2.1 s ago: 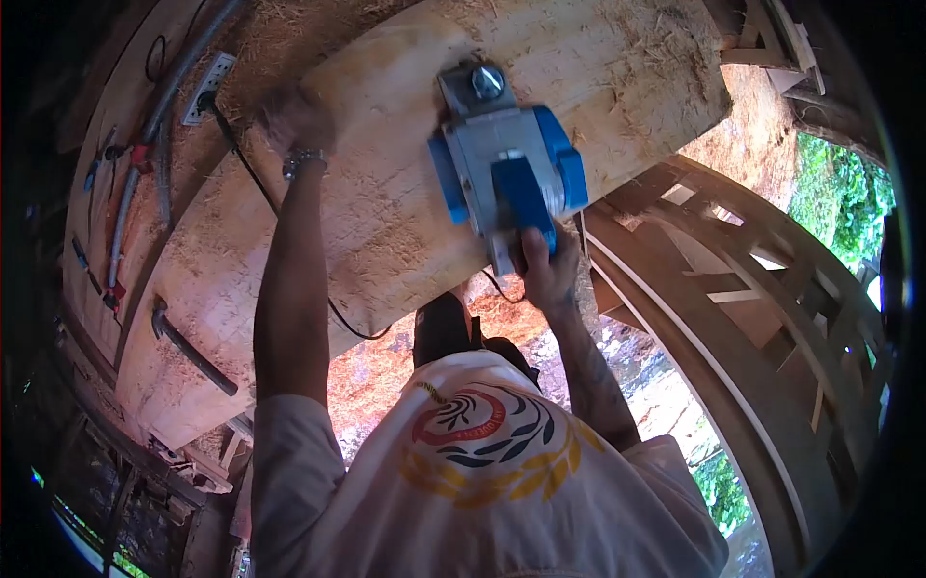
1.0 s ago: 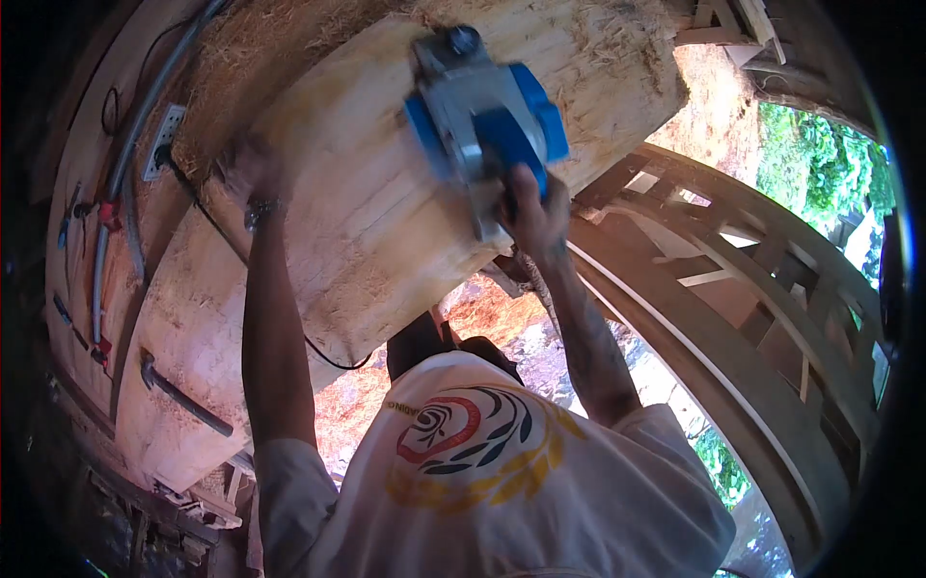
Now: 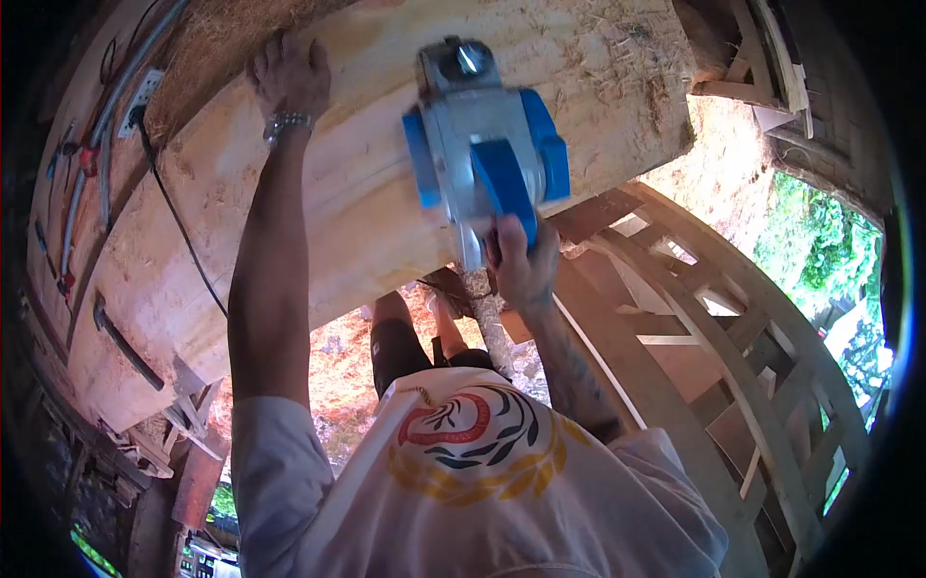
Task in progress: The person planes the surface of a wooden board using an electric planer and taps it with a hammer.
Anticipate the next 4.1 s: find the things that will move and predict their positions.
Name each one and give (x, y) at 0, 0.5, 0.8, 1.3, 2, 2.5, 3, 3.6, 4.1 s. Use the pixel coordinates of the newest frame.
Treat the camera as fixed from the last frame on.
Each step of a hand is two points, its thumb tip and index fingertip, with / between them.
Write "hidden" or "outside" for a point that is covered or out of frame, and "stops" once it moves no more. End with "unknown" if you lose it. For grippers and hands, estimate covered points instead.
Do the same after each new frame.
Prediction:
blue and silver electric planer: (482, 147) (489, 109) (534, 229) (483, 6) (571, 120) (572, 86) (606, 129) (625, 134) (638, 82)
left hand: (316, 42)/(290, 26) (310, 45)/(293, 27) (310, 45)/(293, 27) (309, 44)/(295, 28) (311, 46)/(293, 26) (308, 45)/(290, 28) (307, 48)/(291, 29) (308, 44)/(287, 28) (506, 0)/outside
right hand: (501, 216)/(491, 224) (509, 152)/(505, 182) (551, 302)/(544, 299) (506, 7)/(504, 42) (598, 174)/(581, 197) (602, 126)/(586, 144) (633, 180)/(612, 200) (649, 172)/(631, 192) (663, 113)/(645, 135)

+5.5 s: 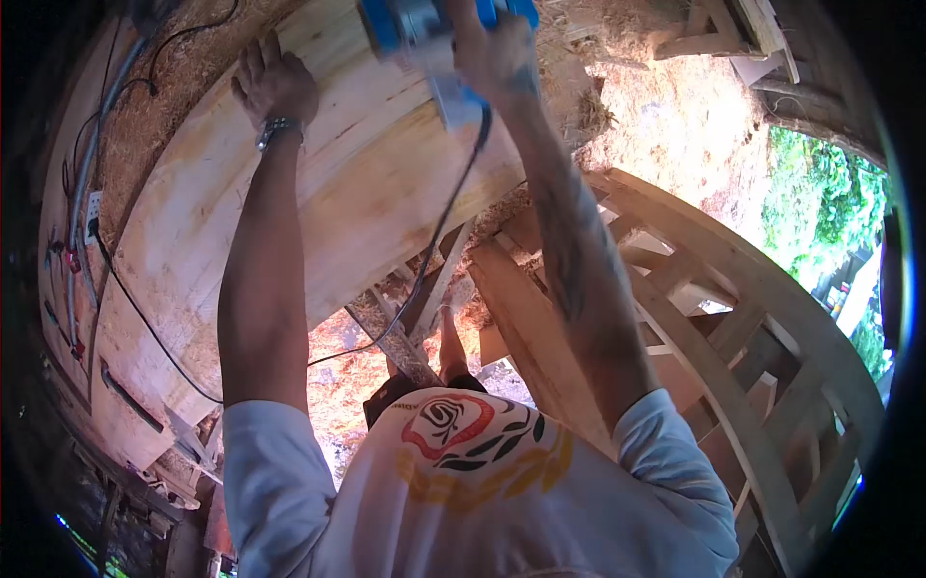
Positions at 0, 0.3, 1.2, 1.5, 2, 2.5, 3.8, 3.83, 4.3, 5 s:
blue and silver electric planer: (434, 23) (535, 203) (527, 83) (548, 161) outside (571, 154) outside outside (551, 100) outside
right hand: outside/(455, 19) (555, 266)/(545, 267) (551, 132)/(544, 135) (573, 232)/(566, 231) outside (601, 214)/(587, 227) outside/(573, 32) outside/(565, 16) (583, 146)/(566, 173) outside

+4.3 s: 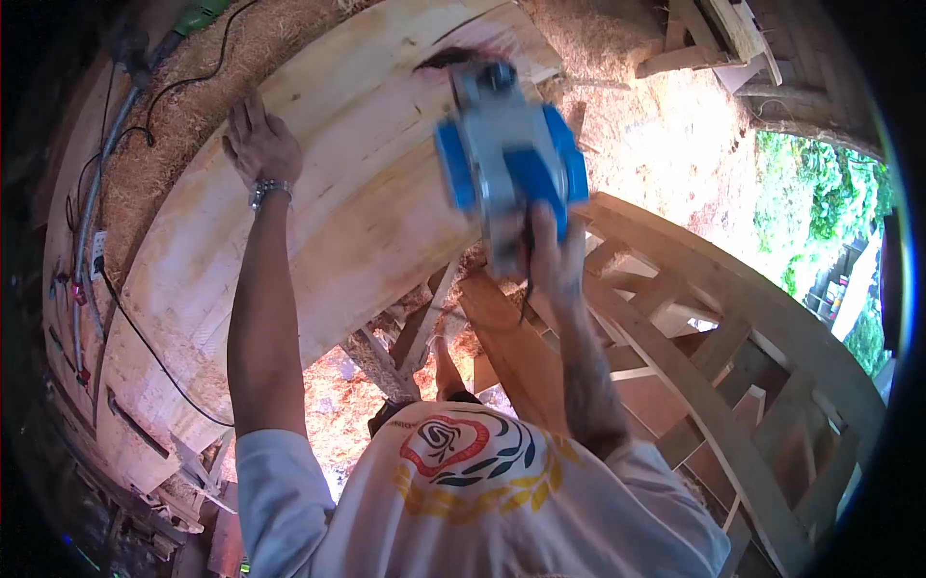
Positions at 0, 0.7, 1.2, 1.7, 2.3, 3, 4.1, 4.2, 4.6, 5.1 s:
blue and silver electric planer: (509, 156) (432, 41) (457, 248) (343, 92) (410, 260) (346, 261) (355, 333) (327, 306) (215, 203) (410, 249)
left hand: (272, 115)/(253, 90) (271, 115)/(252, 89) (272, 115)/(251, 91) (272, 115)/(250, 90) (263, 119)/(247, 96) (214, 157)/(205, 130) (188, 185)/(180, 174) (186, 185)/(179, 174) (172, 193)/(164, 177) (184, 182)/(178, 169)
right hand: (540, 200)/(527, 224) (449, 4)/(449, 35) (478, 319)/(478, 307) (339, 33)/(348, 39) (428, 337)/(434, 328) (369, 314)/(372, 313) (373, 408)/(383, 388) (345, 385)/(360, 365) (224, 255)/(253, 241) (426, 322)/(432, 320)

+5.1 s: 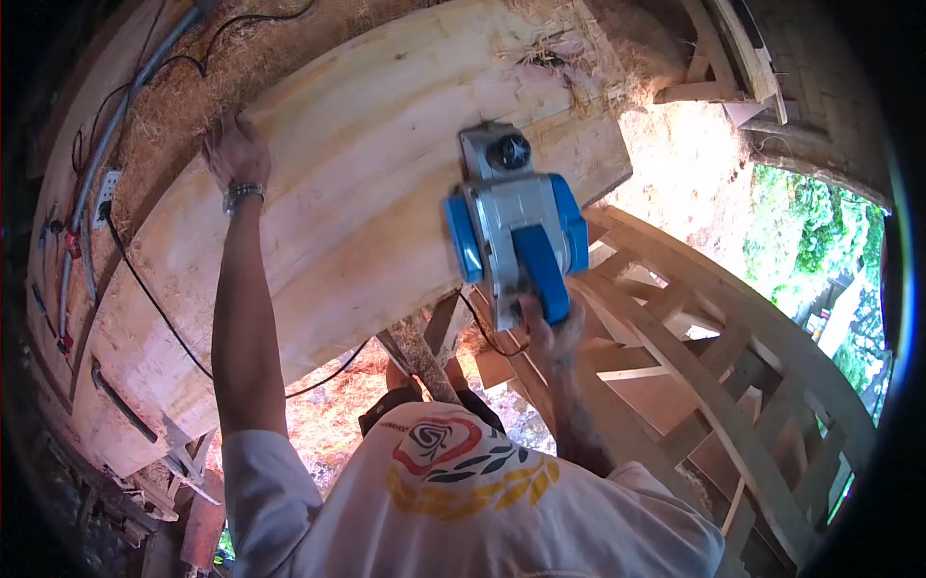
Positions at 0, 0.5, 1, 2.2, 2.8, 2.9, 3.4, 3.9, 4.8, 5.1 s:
blue and silver electric planer: (514, 224) (464, 4) (564, 205) (489, 469) (408, 548) (387, 549) (234, 498) (172, 447) (135, 432) (92, 422)
black claw hammer: (120, 403) (120, 403) (120, 403) (120, 403) (120, 403) (120, 403) (109, 399) (68, 310) stops
left hand: (243, 120)/(235, 106) (238, 121)/(233, 113) (241, 121)/(233, 110) (288, 266)/(251, 236) (277, 468)/(270, 458) (245, 471)/(242, 464) (131, 413)/(128, 415) (74, 318)/(67, 310) (117, 421)/(109, 418) (117, 425)/(109, 423)
right hand: (525, 296)/(525, 295) (469, 26)/(476, 42) (577, 266)/(576, 279) (528, 502)/(513, 498) (425, 568)/(425, 558) (405, 571)/(408, 558) (252, 536)/(266, 519) (189, 489)/(193, 475) (151, 457)/(152, 451) (104, 438)/(108, 427)

